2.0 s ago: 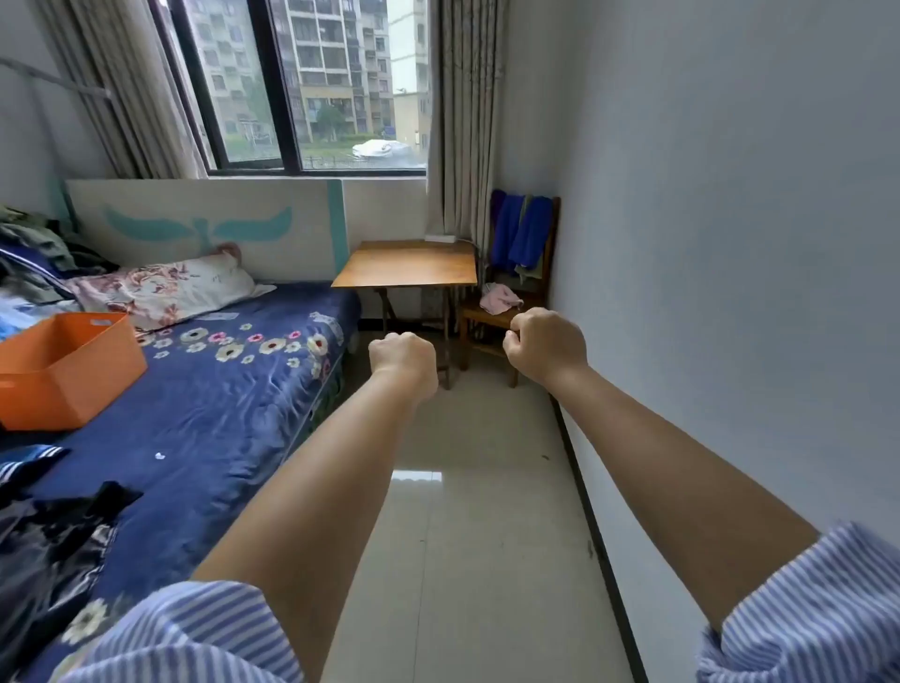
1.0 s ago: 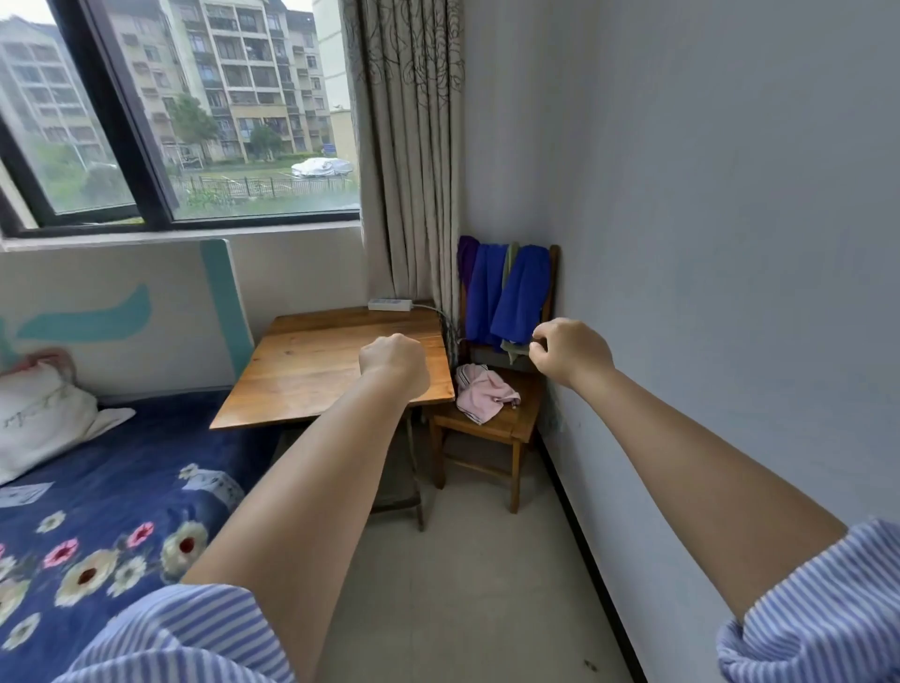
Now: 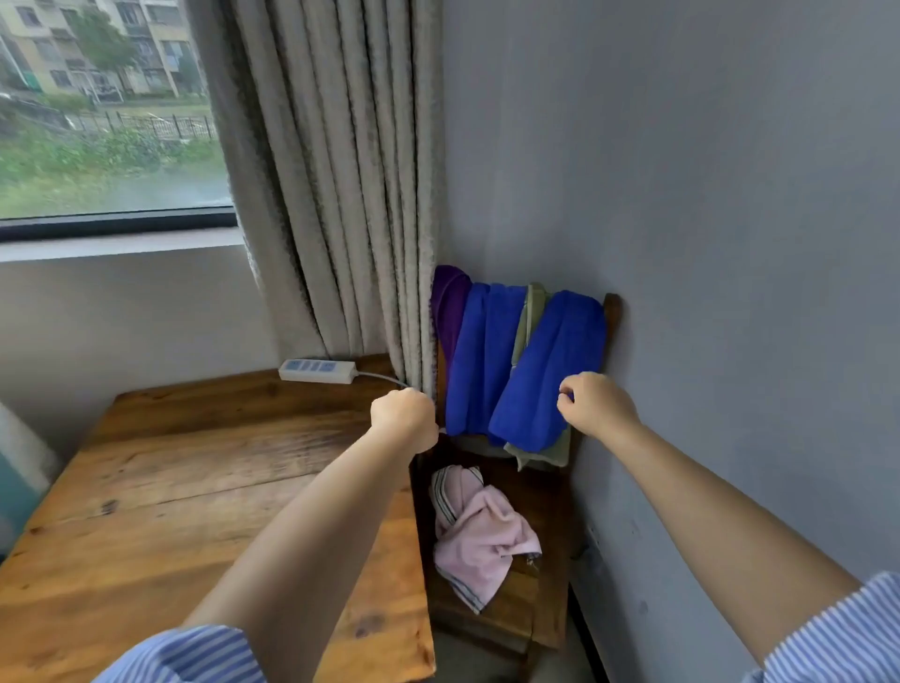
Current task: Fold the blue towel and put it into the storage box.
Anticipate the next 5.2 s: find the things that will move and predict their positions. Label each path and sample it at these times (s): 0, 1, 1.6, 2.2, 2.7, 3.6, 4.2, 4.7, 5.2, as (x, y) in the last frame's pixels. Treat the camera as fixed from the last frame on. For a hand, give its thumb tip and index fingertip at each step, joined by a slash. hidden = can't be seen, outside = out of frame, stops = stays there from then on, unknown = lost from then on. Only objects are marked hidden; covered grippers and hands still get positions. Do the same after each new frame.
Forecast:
blue towel: (548, 369) (568, 361) (550, 271) (297, 295) (156, 548) (204, 628) (188, 610) (203, 624) (198, 624)
left hand: (424, 419)/(419, 417) (547, 315)/(547, 326) (523, 196)/(531, 204) (183, 208)/(192, 217) (36, 518)/(51, 527) (133, 637)/(135, 652) (29, 619)/(40, 608) (105, 648)/(92, 666) (97, 663)/(90, 675)
right hand: (564, 391)/(565, 392) (600, 328)/(604, 331) (592, 187)/(587, 198) (320, 188)/(318, 198) (181, 455)/(190, 461) (261, 592)/(275, 582) (274, 556)/(277, 550) (276, 606)/(281, 609) (263, 590)/(264, 595)

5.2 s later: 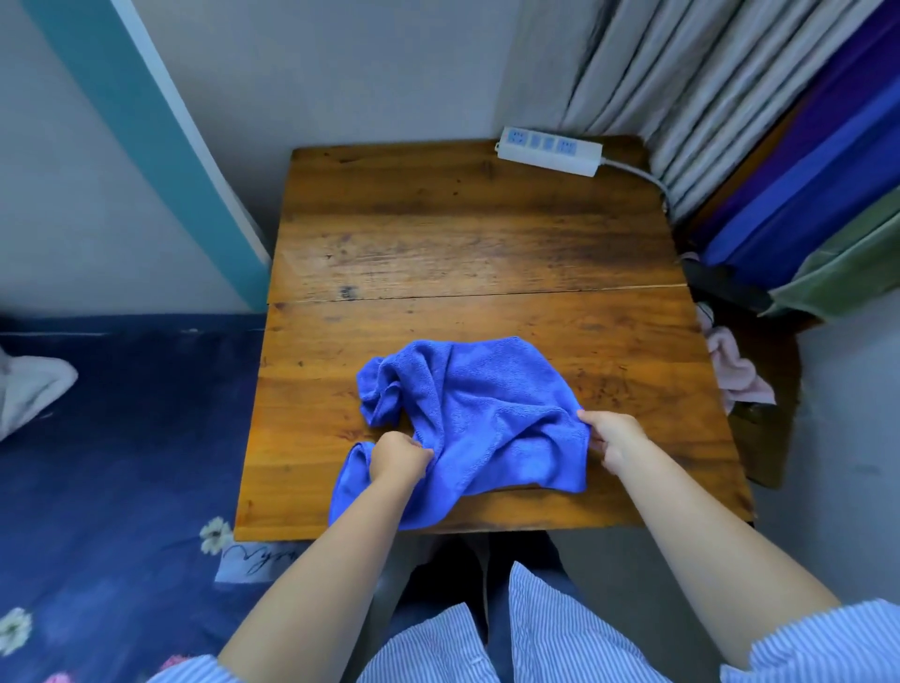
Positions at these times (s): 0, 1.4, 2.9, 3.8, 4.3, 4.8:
blue towel: (467, 423) (422, 225) (446, 392) (449, 384) (445, 394) (450, 393)
left hand: (425, 456)/(428, 467) (299, 220)/(309, 227) (361, 365)/(354, 372) (356, 298)/(361, 291) (336, 310)/(334, 313) (353, 266)/(363, 265)
right hand: (574, 418)/(567, 420) (536, 237)/(535, 234) (502, 327)/(505, 337) (481, 289)/(478, 290) (535, 341)/(524, 349) (567, 312)/(556, 316)

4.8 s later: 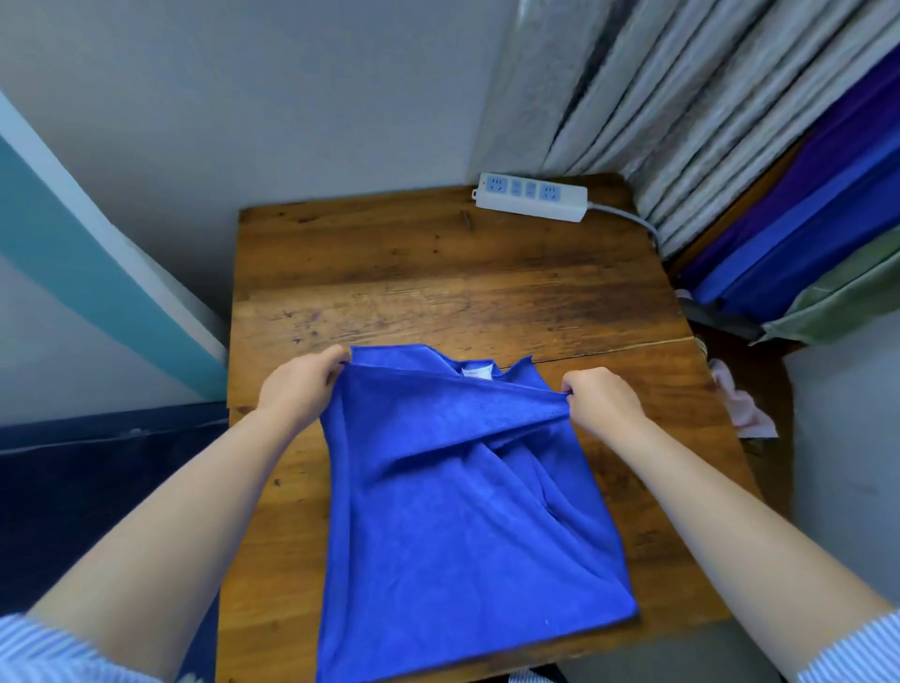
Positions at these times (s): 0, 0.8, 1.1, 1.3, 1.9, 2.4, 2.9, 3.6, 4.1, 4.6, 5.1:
blue towel: (464, 507) (475, 494) (474, 500) (468, 497) (424, 463) (360, 243) (302, 306) (367, 213) (380, 231) (404, 395) (414, 431)
left hand: (331, 363)/(341, 357) (374, 354)/(370, 356) (354, 349)/(343, 357) (339, 349)/(327, 360) (253, 333)/(217, 347) outside outside outside/(2, 45) (130, 237)/(163, 228) (264, 530)/(275, 524) (307, 605)/(294, 592)
right hand: (583, 393)/(570, 395) (539, 369)/(528, 371) (564, 364)/(557, 366) (580, 362)/(570, 361) (607, 356)/(596, 349) outside (733, 69)/(652, 71) (633, 8)/outside (576, 234)/(550, 230) (569, 486)/(557, 481) (557, 549)/(552, 532)

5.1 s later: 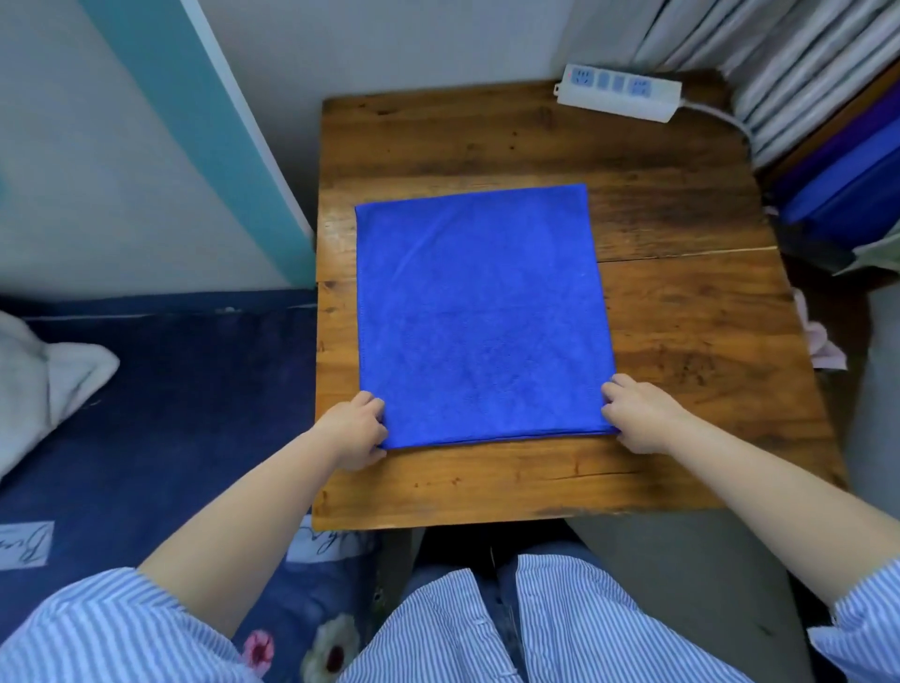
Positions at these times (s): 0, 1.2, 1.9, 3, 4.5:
blue towel: (482, 318) (487, 324) (483, 323) (484, 365) (489, 375)
left hand: (388, 442)/(376, 435) (416, 237)/(409, 213) (382, 218)/(385, 193) (341, 402)/(359, 390) (435, 349)/(430, 315)
right hand: (611, 424)/(606, 413) (508, 230)/(506, 202) (545, 207)/(535, 169) (641, 354)/(623, 352) (463, 351)/(461, 315)

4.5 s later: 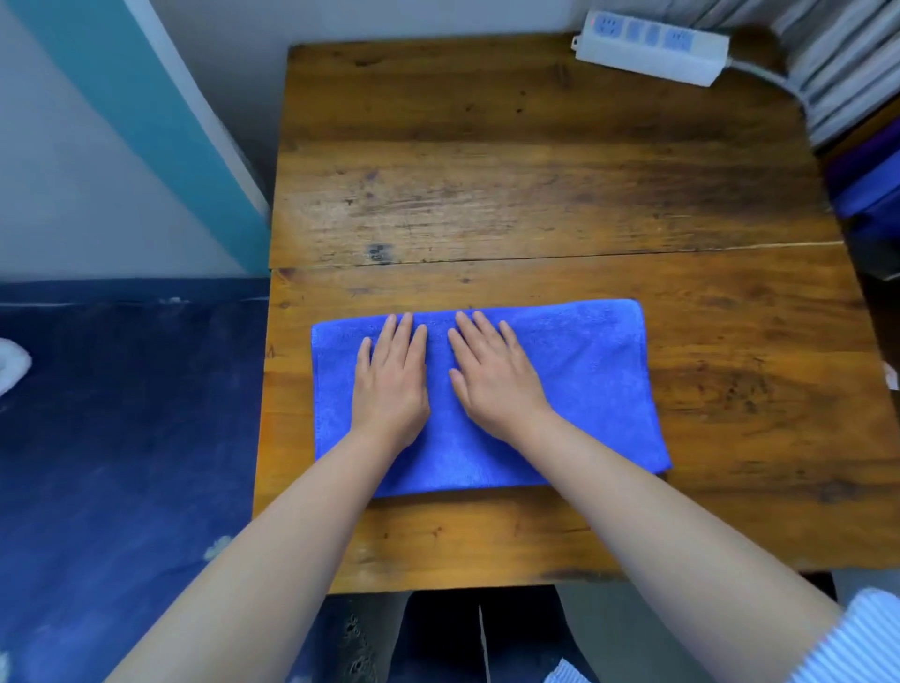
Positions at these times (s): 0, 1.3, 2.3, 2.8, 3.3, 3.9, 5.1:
blue towel: (485, 397) (485, 397) (489, 389) (538, 402) (588, 367) (524, 413) (506, 426)
left hand: (416, 359)/(412, 315) (402, 453)/(378, 415) (504, 384)/(491, 337) (617, 312)/(640, 302) (598, 219)/(632, 201) (422, 358)/(438, 359) (508, 383)/(519, 330)
right hand: (451, 363)/(451, 315) (571, 444)/(586, 399) (618, 431)/(638, 424) (654, 431)/(656, 425) (744, 311)/(731, 297) (568, 533)/(557, 515) (528, 403)/(545, 360)

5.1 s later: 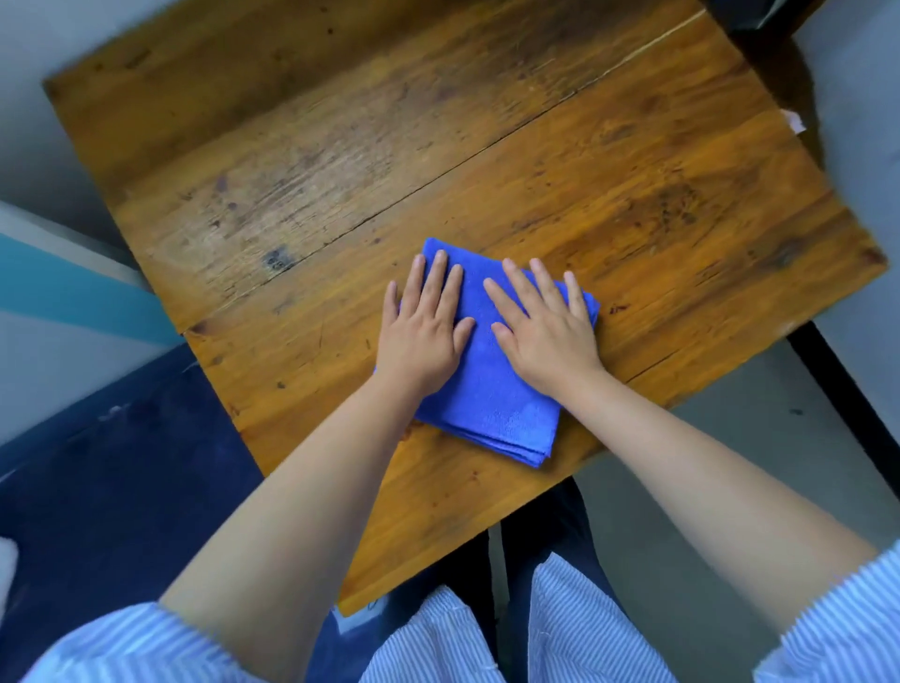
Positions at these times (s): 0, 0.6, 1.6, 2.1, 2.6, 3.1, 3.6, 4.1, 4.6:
blue towel: (492, 359) (492, 359) (472, 546) outside hidden hidden hidden outside outside
left hand: (466, 316)/(450, 261) (392, 384)/(357, 373) (389, 631)/(368, 610) outside unknown
right hand: (493, 324)/(488, 276) (537, 304)/(541, 262) (426, 446)/(408, 445) outside unknown

